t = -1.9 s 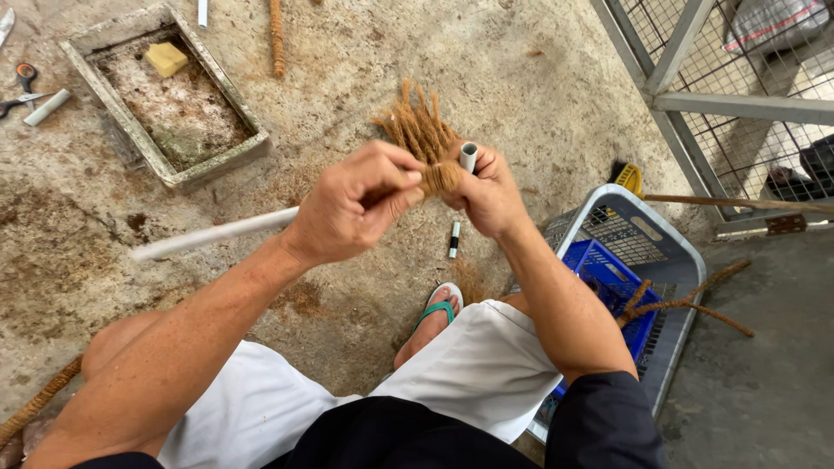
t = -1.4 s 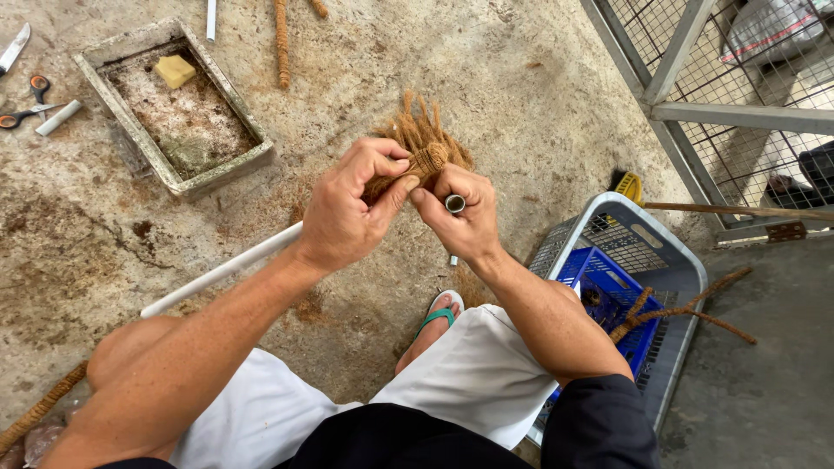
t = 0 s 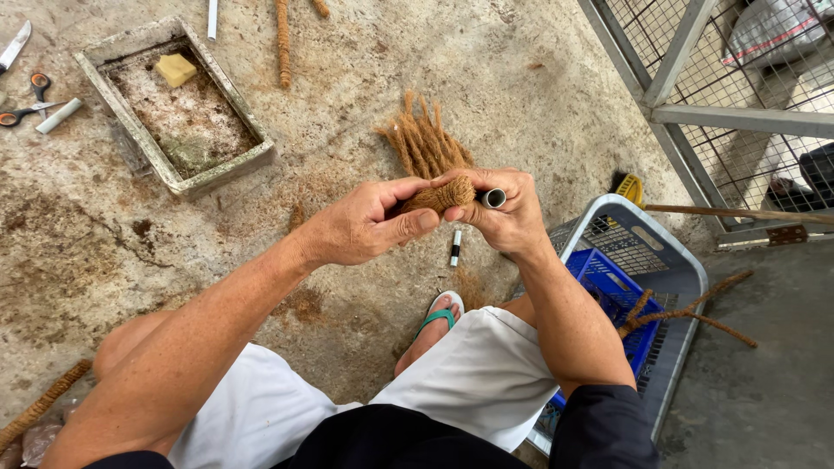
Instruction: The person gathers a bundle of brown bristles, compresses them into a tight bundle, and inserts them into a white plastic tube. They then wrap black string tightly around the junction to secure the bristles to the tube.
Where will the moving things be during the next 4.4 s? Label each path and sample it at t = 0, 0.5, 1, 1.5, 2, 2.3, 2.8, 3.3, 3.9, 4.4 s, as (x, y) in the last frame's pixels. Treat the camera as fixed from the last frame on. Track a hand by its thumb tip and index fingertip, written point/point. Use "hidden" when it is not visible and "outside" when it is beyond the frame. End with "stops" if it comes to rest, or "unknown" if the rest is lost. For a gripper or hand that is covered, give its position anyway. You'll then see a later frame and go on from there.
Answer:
long white pipe with brown fiber head: (433, 198) (435, 195) (411, 167) (390, 140) (388, 145) (388, 145) (394, 149) (401, 153) (399, 151) (370, 132)
short white tube spool of black string: (493, 198) (489, 195) (482, 188) (443, 222) (413, 234) (416, 227) (405, 233) (400, 233) (398, 230) (435, 201)
left hand: (435, 222)/(448, 208) (433, 218)/(446, 210) (408, 177)/(436, 172) (399, 157)/(403, 130) (395, 163)/(384, 131) (393, 160)/(379, 143) (391, 169)/(376, 161) (396, 171)/(386, 166) (396, 170)/(385, 159) (382, 144)/(370, 120)
right hand: (445, 215)/(439, 184) (443, 211)/(437, 176) (455, 195)/(468, 208) (409, 212)/(445, 227) (404, 233)/(412, 228) (394, 230)/(422, 224) (396, 240)/(411, 227) (402, 242)/(405, 227) (400, 245)/(392, 222) (400, 211)/(412, 194)

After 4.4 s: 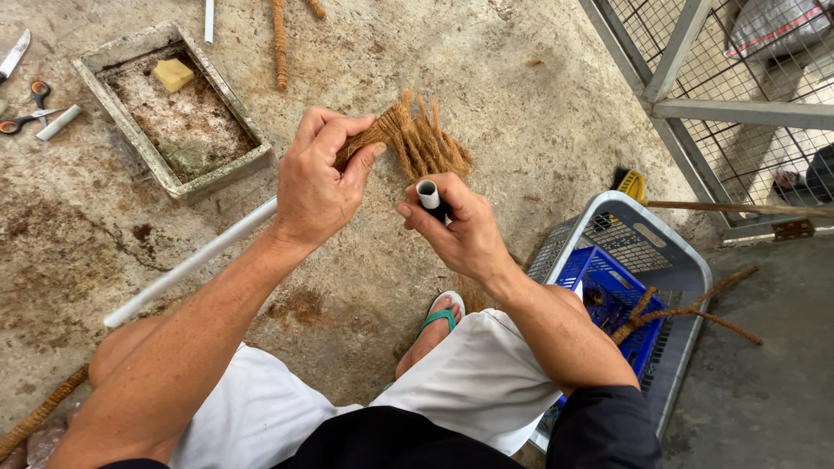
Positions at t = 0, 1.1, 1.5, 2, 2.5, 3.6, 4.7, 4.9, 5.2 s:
long white pipe with brown fiber head: (369, 135) (367, 130) (375, 154) (418, 220) (441, 245) (363, 150) stops
short white tube spool of black string: (434, 203) (462, 178) (461, 168) (464, 163) (456, 167) (467, 177) (459, 176) stops
left hand: (381, 148)/(369, 124) (374, 143)/(375, 100) (374, 165)/(398, 135) (422, 241)/(442, 212) (428, 261)/(457, 231) (360, 146)/(386, 124) (357, 141)/(376, 118) (356, 141)/(374, 118) (362, 147)/(380, 122)
right hand: (399, 214)/(411, 197) (478, 155)/(461, 153) (485, 145)/(460, 137) (482, 140)/(457, 132) (468, 146)/(441, 140) (493, 143)/(462, 146) (480, 150)/(458, 141) (481, 150)/(462, 139) (484, 148)/(468, 139)

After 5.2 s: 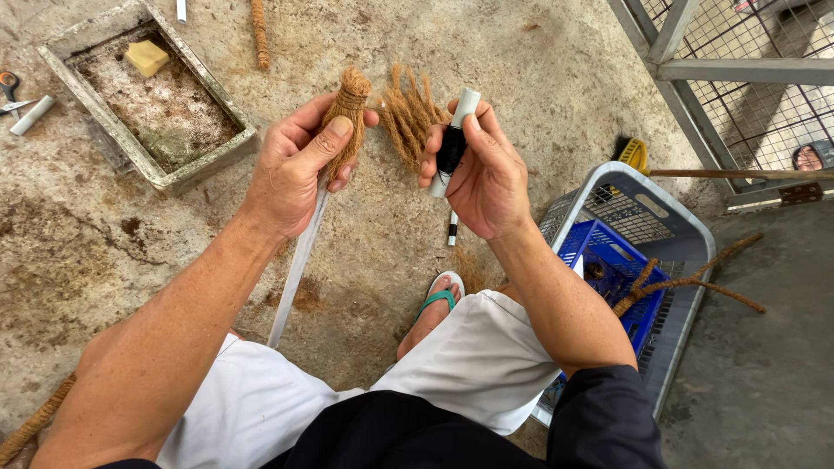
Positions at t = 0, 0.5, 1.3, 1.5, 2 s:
short white tube spool of black string: (452, 146) (441, 152) (428, 183) (436, 163) (428, 174)
left hand: (344, 124)/(363, 97) (348, 119)/(356, 97) (368, 133)/(372, 108) (365, 133)/(379, 101) (359, 124)/(377, 131)
right hand: (475, 120)/(458, 111) (460, 133)/(447, 117) (411, 192)/(421, 175) (420, 176)/(429, 155) (433, 155)/(421, 154)

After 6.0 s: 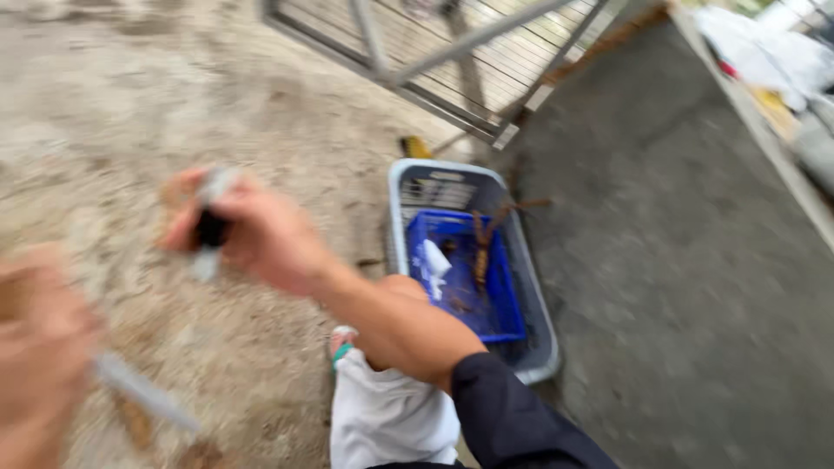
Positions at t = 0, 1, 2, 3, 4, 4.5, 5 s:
long white pipe with brown fiber head: (26, 306) (145, 279) (155, 281) (159, 293) (125, 312) (91, 296) (118, 288)
short white tube spool of black string: (211, 225) (189, 231) (196, 237) (210, 260) (201, 277) (163, 254) (170, 247)
left hand: (42, 279)/(43, 267) (193, 260)/(204, 255) (198, 266)/(203, 269) (204, 293)/(211, 294) (182, 314)/(188, 323) (146, 285)/(164, 298) (172, 279)/(177, 298)
right hand: (224, 198)/(196, 188) (212, 254)/(212, 203) (230, 232)/(232, 227) (242, 208)/(236, 207) (234, 216)/(232, 222) (234, 227)/(241, 221) (193, 274)/(182, 249)

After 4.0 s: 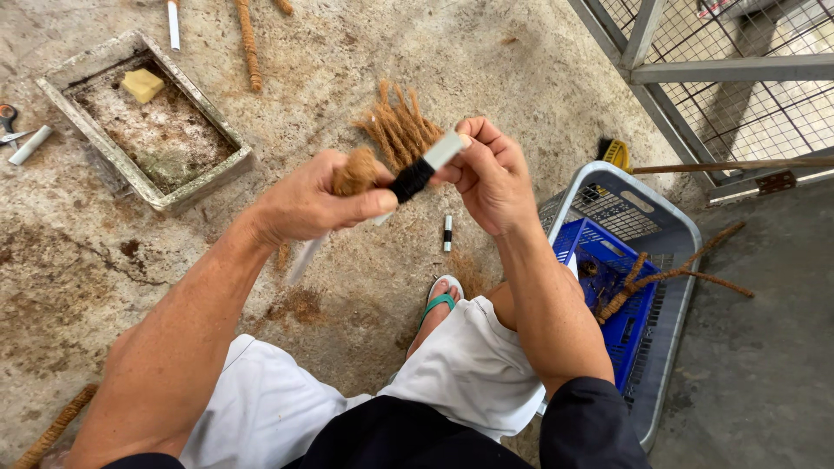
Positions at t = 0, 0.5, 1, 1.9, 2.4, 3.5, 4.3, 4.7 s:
long white pipe with brown fiber head: (352, 177) (337, 149) (356, 154) (354, 153) (327, 137) (316, 143) (319, 147) (332, 160)
short white tube spool of black string: (413, 179) (404, 143) (411, 139) (406, 146) (384, 170) (395, 148) (397, 140) (408, 139)
left hand: (392, 205)/(386, 213) (379, 163)/(381, 182) (399, 169)/(389, 187) (390, 157)/(394, 181) (366, 134)/(382, 158) (363, 133)/(369, 126) (369, 143)/(369, 137) (381, 154)/(375, 135)
right hand: (465, 137)/(459, 141) (465, 149)/(474, 146) (410, 173)/(422, 148) (420, 172)/(422, 167) (416, 176)/(415, 168) (421, 173)/(425, 147) (441, 152)/(446, 146) (451, 144)/(462, 140)

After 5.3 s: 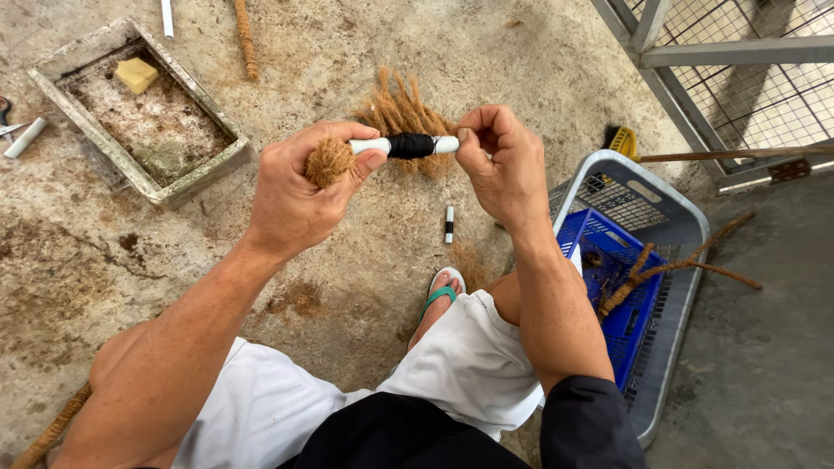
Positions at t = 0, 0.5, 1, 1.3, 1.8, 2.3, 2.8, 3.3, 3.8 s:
long white pipe with brown fiber head: (328, 164) (292, 127) (311, 146) (306, 146) (316, 154) (331, 167) (324, 168) (286, 136) (311, 142)
short white tube spool of black string: (409, 146) (390, 125) (403, 130) (403, 133) (401, 139) (410, 147) (422, 172) (386, 113) (395, 121)
left hand: (381, 158)/(373, 136) (346, 133)/(357, 125) (371, 153)/(367, 128) (369, 149)/(363, 122) (372, 153)/(369, 122) (377, 162)/(376, 133) (383, 182)/(384, 161) (349, 135)/(347, 113) (363, 136)/(359, 127)
right hand: (460, 133)/(464, 130) (418, 167)/(424, 160) (453, 143)/(461, 104) (444, 145)/(450, 111) (426, 152)/(428, 128) (447, 137)/(441, 136) (461, 127)/(451, 137) (456, 130)/(448, 136) (454, 142)/(463, 144)

